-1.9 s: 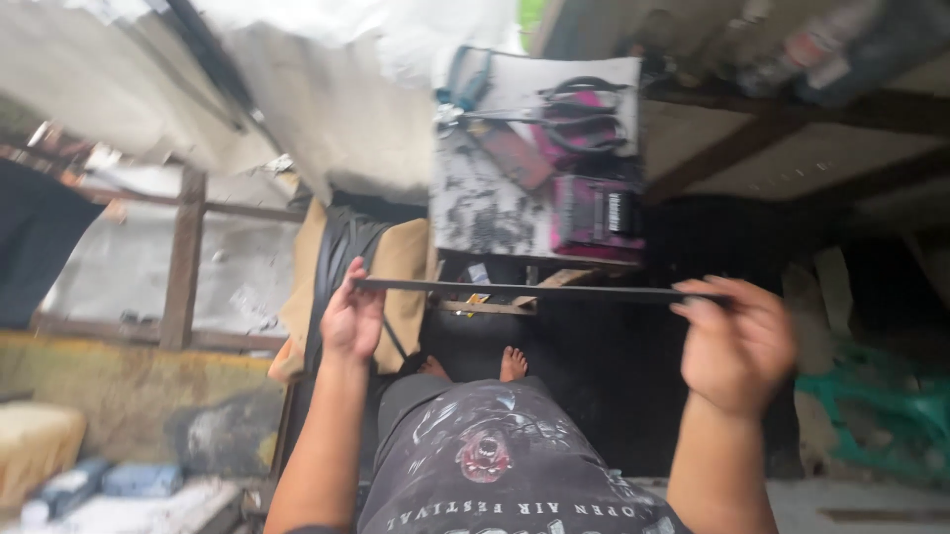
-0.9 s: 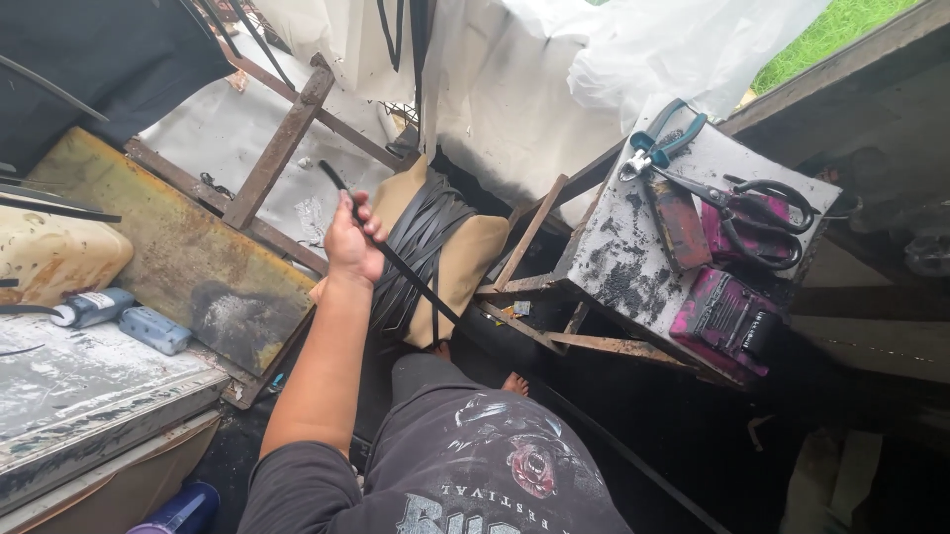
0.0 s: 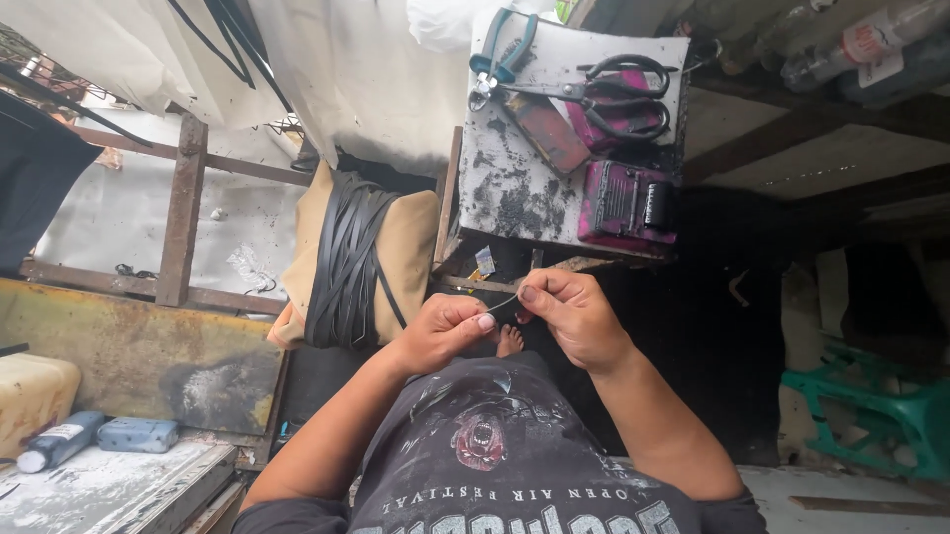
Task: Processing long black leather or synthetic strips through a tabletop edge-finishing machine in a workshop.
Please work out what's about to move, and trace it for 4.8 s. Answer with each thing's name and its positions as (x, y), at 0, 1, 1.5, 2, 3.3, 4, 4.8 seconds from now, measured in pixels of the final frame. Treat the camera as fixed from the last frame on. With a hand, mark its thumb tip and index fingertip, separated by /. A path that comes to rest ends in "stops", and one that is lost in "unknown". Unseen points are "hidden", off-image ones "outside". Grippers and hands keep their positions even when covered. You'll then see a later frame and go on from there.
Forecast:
long black leather strip: (502, 304) (507, 275) (534, 267) (522, 271) (538, 291) (557, 294) (568, 281)
large black-handled scissors: (594, 95) (595, 94) (618, 261) (598, 284) (608, 306) (637, 314) (664, 287)
left hand: (496, 315)/(484, 345) (500, 279)/(499, 272) (522, 268)/(527, 265) (532, 275)/(528, 275) (550, 292)/(550, 295) (569, 298)/(567, 300) (577, 286)/(573, 291)
right hand: (521, 285)/(521, 310) (641, 113)/(625, 82) (589, 334)/(639, 279) (559, 335)/(612, 267) (586, 341)/(631, 293) (614, 350)/(663, 304) (659, 322)/(685, 278)

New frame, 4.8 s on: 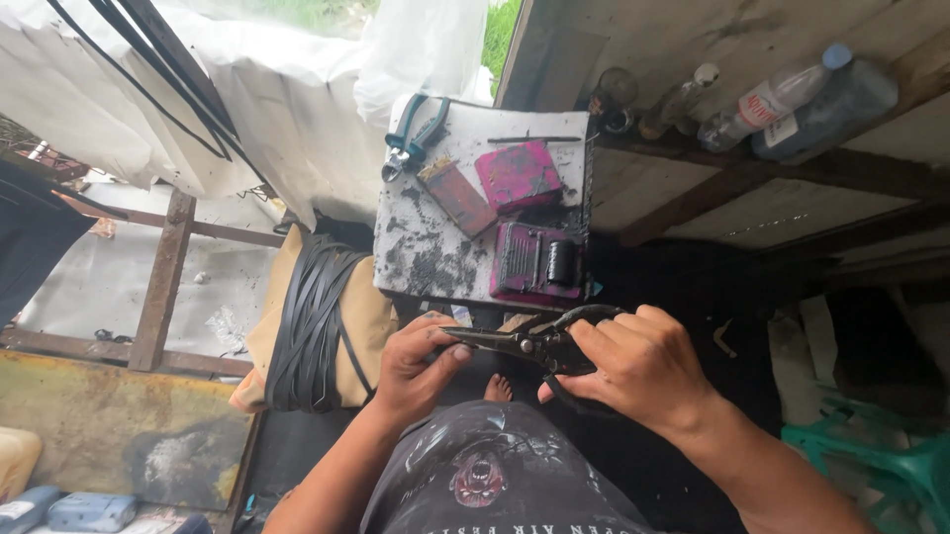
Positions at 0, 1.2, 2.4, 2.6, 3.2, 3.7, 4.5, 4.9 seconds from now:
long black leather strip: (460, 340) (429, 331) (492, 345) (497, 345) (598, 349) (640, 295) (539, 273) (519, 211)
large black-handled scissors: (545, 344) (496, 170) stops
left hand: (467, 345)/(466, 350) (422, 338)/(422, 318) (466, 352)/(455, 331) (490, 364)/(473, 342) (575, 368)/(567, 356) (472, 360)/(468, 336) (407, 272)/(398, 263) (389, 222)/(398, 212)
right hand: (553, 379)/(574, 334) (567, 276)/(589, 298) (811, 444)/(850, 440) (735, 346)/(714, 348) (609, 354)/(612, 351) (811, 251)/(813, 249) (690, 287)/(682, 283) (636, 286)/(628, 271)

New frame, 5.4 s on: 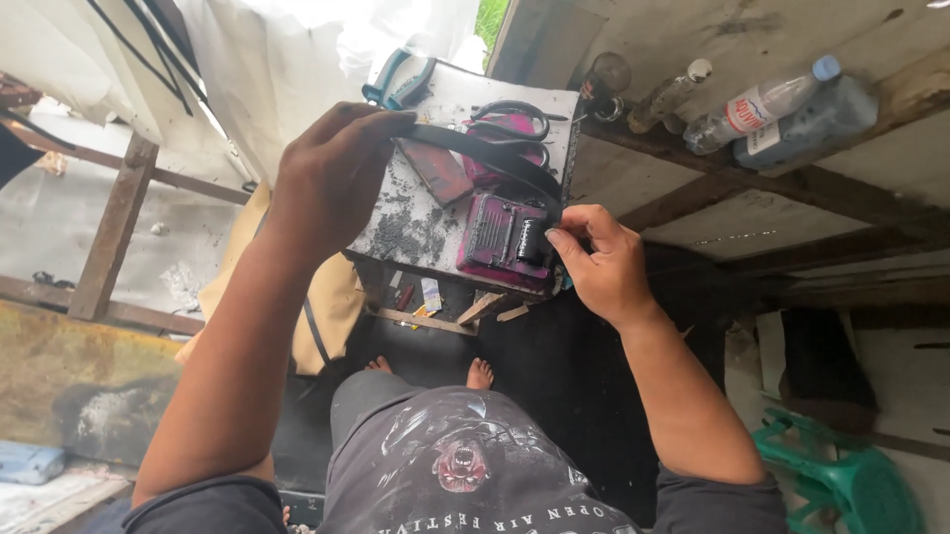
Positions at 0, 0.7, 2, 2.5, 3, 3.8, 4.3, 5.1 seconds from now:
long black leather strip: (482, 150) (532, 171) (462, 170) (436, 165) (431, 195) (477, 219) (522, 229) (578, 238)
left hand: (387, 133)/(415, 119) (455, 162)/(466, 164) (386, 137)/(389, 161) (306, 156)/(346, 147) (344, 155)/(337, 181) (396, 198)/(387, 200) (432, 211)/(428, 216) (498, 231)/(500, 233)
right hand: (554, 231)/(559, 221) (549, 234)/(563, 224) (544, 225)/(548, 224) (533, 225)/(531, 217) (534, 224)/(527, 225) (580, 240)/(566, 242) (618, 246)/(605, 249) (676, 258)/(665, 261)

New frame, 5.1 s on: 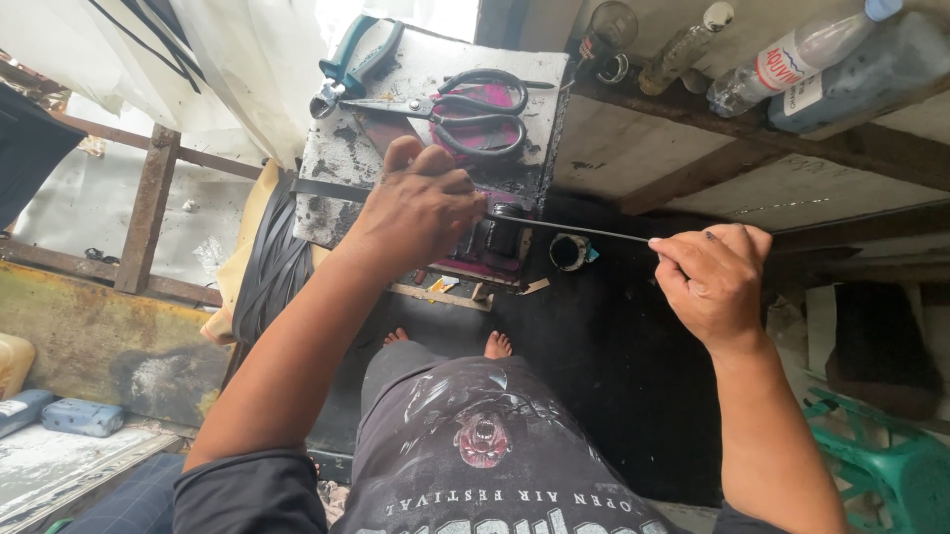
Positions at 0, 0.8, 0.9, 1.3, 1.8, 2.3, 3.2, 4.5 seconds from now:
long black leather strip: (557, 225) (548, 228) (542, 227) (482, 213) (449, 213) (476, 221) (548, 231) (449, 213)
left hand: (467, 219)/(467, 222) (514, 224)/(515, 222) (512, 224)/(516, 220) (423, 212)/(430, 200) (378, 197)/(376, 201) (414, 205)/(407, 216) (500, 227)/(496, 226) (386, 199)/(384, 199)
right hand: (671, 246)/(656, 250) (618, 246)/(607, 237) (582, 239)/(572, 230) (556, 228)/(541, 218) (526, 230)/(500, 223) (566, 231)/(540, 229) (637, 248)/(620, 242) (543, 236)/(519, 227)

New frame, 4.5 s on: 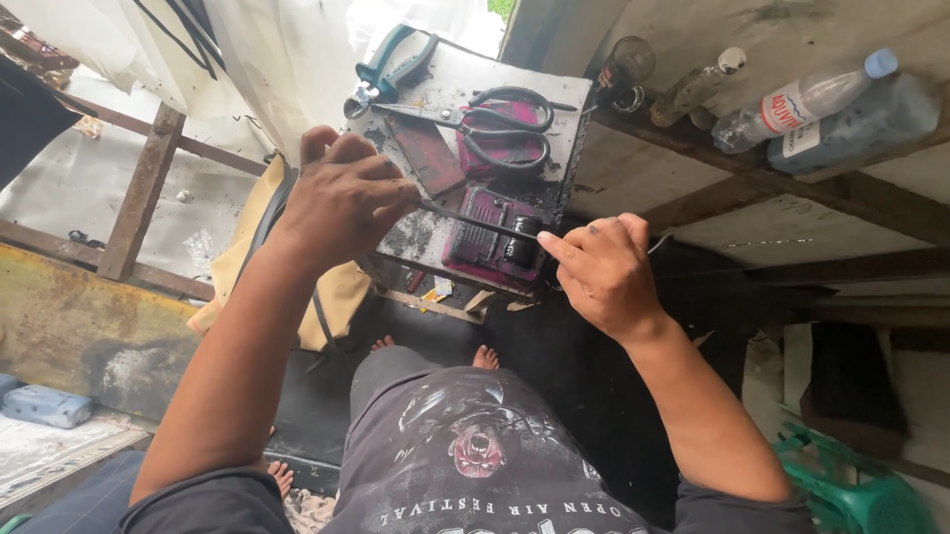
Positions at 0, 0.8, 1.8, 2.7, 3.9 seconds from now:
long black leather strip: (475, 221) (531, 239) (556, 245) (478, 221) (568, 251)
left hand: (413, 202)/(412, 202) (469, 222)/(470, 228) (531, 231)/(531, 224) (406, 197)/(409, 198) (510, 240)/(515, 242)
right hand: (564, 250)/(542, 240) (624, 261)/(599, 256) (649, 263)/(626, 253) (578, 253)/(553, 242) (683, 274)/(648, 270)

